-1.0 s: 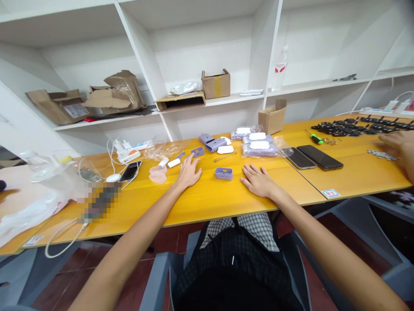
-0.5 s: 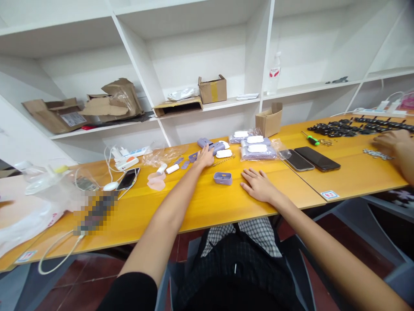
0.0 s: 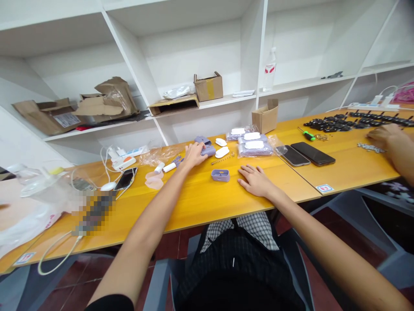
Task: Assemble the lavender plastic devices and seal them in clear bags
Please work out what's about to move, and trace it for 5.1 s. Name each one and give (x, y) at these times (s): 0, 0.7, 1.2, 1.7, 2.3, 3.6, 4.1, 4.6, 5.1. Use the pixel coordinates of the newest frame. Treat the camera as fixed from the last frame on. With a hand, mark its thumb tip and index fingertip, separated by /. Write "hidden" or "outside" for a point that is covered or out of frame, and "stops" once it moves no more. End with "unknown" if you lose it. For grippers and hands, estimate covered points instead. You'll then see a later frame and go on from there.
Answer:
lavender plastic device housing: (206, 150) (230, 190) (224, 182) (227, 185) stops
small white plastic insert: (169, 167) (169, 167) hidden hidden (206, 181) (210, 188) stops
left hand: (207, 155)/(205, 150) (225, 202)/(225, 193) unknown
right hand: (239, 180)/(237, 172) (232, 195)/(231, 183) (232, 189)/(229, 176) (236, 193)/(232, 179) (235, 193)/(227, 179) (233, 192)/(228, 171) stops

